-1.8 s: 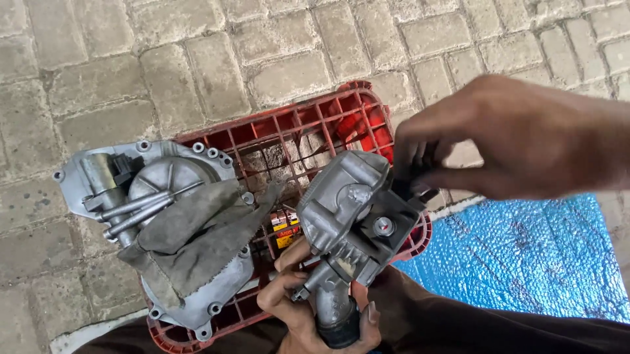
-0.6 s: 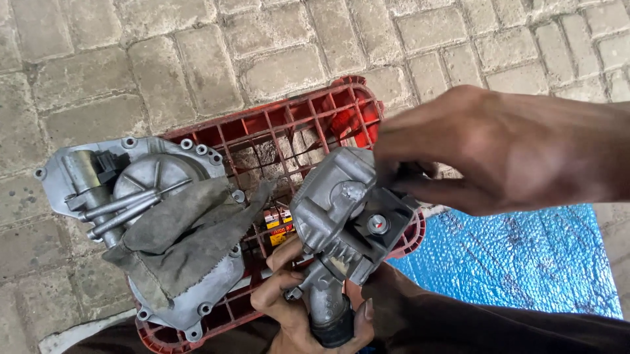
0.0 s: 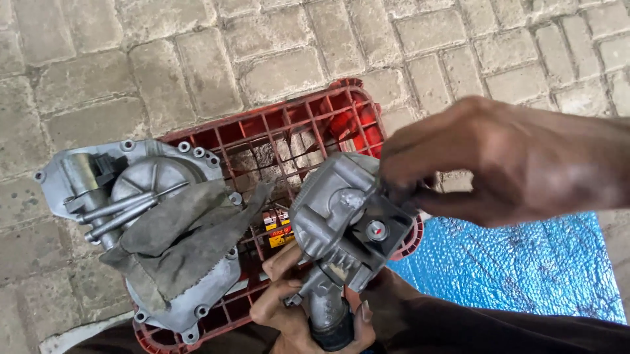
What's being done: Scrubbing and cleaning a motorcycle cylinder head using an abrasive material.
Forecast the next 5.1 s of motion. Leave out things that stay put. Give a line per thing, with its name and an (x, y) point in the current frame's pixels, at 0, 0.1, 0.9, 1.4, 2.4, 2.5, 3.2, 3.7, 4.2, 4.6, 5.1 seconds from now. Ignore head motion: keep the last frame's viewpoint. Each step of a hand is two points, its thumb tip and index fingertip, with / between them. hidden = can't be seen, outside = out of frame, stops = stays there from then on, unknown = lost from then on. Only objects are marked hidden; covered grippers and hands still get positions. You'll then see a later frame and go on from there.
grey metal motorcycle cylinder head: (348, 229) (348, 219) (348, 215) (350, 221) (351, 218) (350, 218) (348, 223) (350, 219) (334, 222) (328, 222) (322, 217)
small dark piece of sandpaper: (399, 195) (402, 151) (397, 166) (403, 187) (400, 147) (400, 153) (405, 169) (424, 143) (414, 166) (419, 181) (414, 185)
left hand: (359, 299)/(296, 287) (359, 303)/(293, 279) (360, 292)/(298, 266) (361, 292)/(299, 278) (358, 290)/(301, 275) (358, 289)/(301, 272) (310, 276)/(308, 277) (359, 296)/(296, 271) (324, 291)/(283, 279) (278, 282)/(283, 288) (280, 278)/(274, 286)
right hand: (426, 212)/(386, 203) (422, 169)/(390, 163) (420, 178)/(387, 172) (419, 199)/(382, 194) (412, 159)/(404, 155) (415, 163)/(413, 159) (445, 167)/(430, 168) (443, 148)/(426, 146) (422, 161)/(420, 152) (402, 182)/(402, 168) (395, 186)/(397, 168)

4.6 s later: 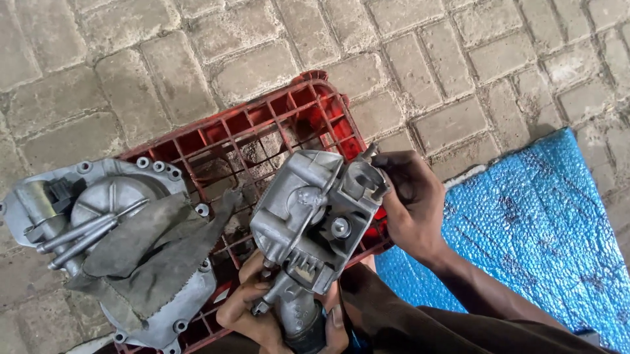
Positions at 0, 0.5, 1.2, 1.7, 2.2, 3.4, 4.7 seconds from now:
small dark piece of sandpaper: (394, 177) (389, 182) (395, 182) (398, 175) (407, 168) (337, 222) (317, 231)
left hand: (268, 291)/(275, 297) (270, 287)/(265, 295) (336, 299)/(266, 284) (342, 327)/(265, 284) (350, 324)/(262, 290) (356, 302)/(268, 281) (353, 298)/(268, 278)
right hand: (378, 179)/(376, 166) (371, 184)/(371, 166) (376, 183)/(373, 166) (381, 190)/(382, 165) (388, 176)/(384, 164) (372, 205)/(376, 221) (335, 228)/(333, 234)

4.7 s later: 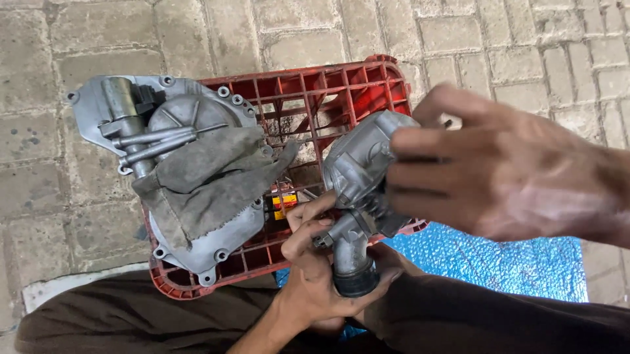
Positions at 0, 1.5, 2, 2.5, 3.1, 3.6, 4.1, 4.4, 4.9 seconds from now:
grey metal motorcycle cylinder head: (376, 185) (368, 203) (364, 205) (360, 205) (378, 197) (375, 195) (374, 199) (379, 199) (366, 198)
small dark piece of sandpaper: (386, 192) (335, 189) (340, 187) (344, 186) (359, 160) (365, 154) (371, 150) (381, 165) hidden
left hand: (391, 270)/(326, 227) (391, 272)/(327, 234) (391, 260)/(329, 235) (393, 263)/(330, 234) (395, 263)/(334, 232) (400, 273)/(338, 239) (399, 273)/(334, 239) (396, 273)/(336, 243) (396, 272)/(328, 228)
right hand: (406, 191)/(403, 197) (369, 211)/(345, 199) (380, 190)/(357, 192) (370, 187)/(363, 195) (395, 167)/(369, 161) (395, 229)/(364, 161) (362, 262)/(332, 139) (364, 271)/(324, 165) (353, 248)/(329, 132)

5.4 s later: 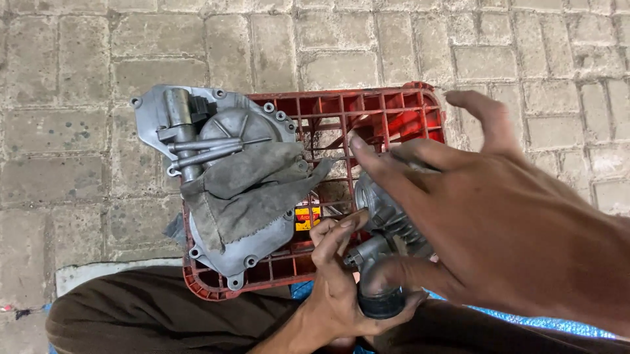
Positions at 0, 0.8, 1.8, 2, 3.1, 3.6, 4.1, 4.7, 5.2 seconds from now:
grey metal motorcycle cylinder head: (392, 218) (405, 217) (412, 205) (408, 201) (416, 200) (437, 198) (463, 216) (450, 233) (451, 211)
small dark piece of sandpaper: hidden hidden (524, 190) (546, 169) (480, 179) (502, 207) (515, 220) (512, 211) (508, 163)
left hand: (415, 292)/(350, 224) (408, 291)/(342, 215) (407, 288)/(344, 215) (402, 283)/(338, 215) (387, 279)/(341, 212) (393, 245)/(382, 213) (439, 225)/(442, 209) (407, 185)/(411, 168) (417, 162)/(414, 150)
right hand: (378, 268)/(366, 145) (404, 197)/(394, 153) (521, 207)/(549, 185) (550, 173)/(570, 157) (469, 185)/(470, 179) (479, 205)/(496, 197) (489, 220)/(510, 204) (468, 206)/(494, 199) (472, 172)/(482, 165)

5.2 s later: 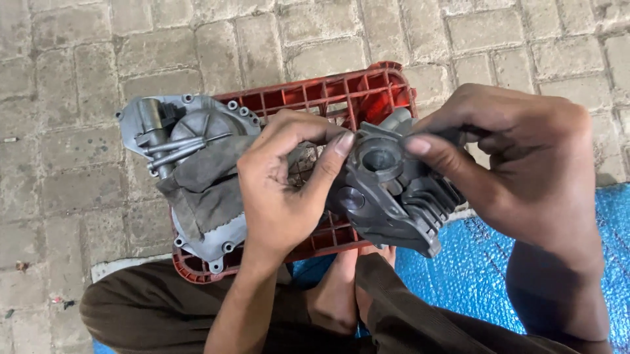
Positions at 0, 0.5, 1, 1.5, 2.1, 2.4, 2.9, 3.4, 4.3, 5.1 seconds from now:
grey metal motorcycle cylinder head: (388, 191) (410, 171) (406, 160) (406, 155) (410, 151) (409, 149) (409, 147) (407, 149) (415, 151) (417, 151)
small dark piece of sandpaper: (441, 138) (480, 124) (451, 152) (445, 141) (440, 142) (421, 149) (427, 148) (413, 135) (449, 144) (444, 145)
left hand: (351, 147)/(345, 135) (401, 120)/(392, 111) (398, 109)/(393, 98) (397, 102)/(395, 93) (397, 103)/(394, 95) (398, 102)/(393, 95) (399, 101)/(397, 94) (400, 106)/(398, 97) (404, 109)/(401, 100) (407, 111)/(403, 105)
right hand: (408, 151)/(415, 142) (461, 136)/(458, 125) (446, 166)/(463, 146) (443, 155)/(446, 133) (446, 162)/(449, 148) (440, 174)/(437, 155) (435, 166)/(436, 153) (424, 161)/(428, 148) (468, 176)/(453, 154) (462, 176)/(450, 156)

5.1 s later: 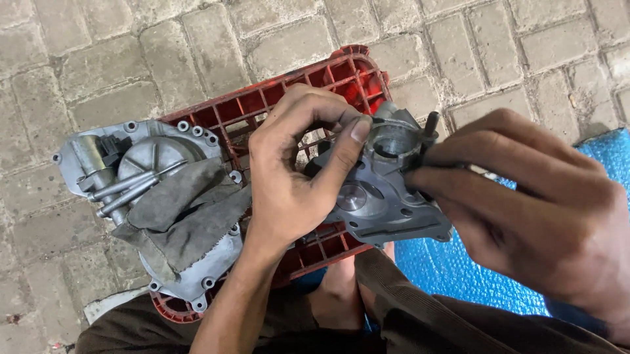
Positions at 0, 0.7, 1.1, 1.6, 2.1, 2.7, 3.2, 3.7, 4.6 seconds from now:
small dark piece of sandpaper: (413, 167) (417, 172) (415, 171) (419, 177) (415, 177) (407, 183) (405, 178) (403, 179) (419, 170)
right hand: (438, 200)/(421, 182) (441, 197)/(435, 167) (434, 189)/(436, 168) (434, 190)/(433, 169) (428, 203)/(430, 174) (426, 214)/(422, 187) (423, 203)/(423, 182) (424, 211)/(421, 183) (445, 198)/(434, 185)

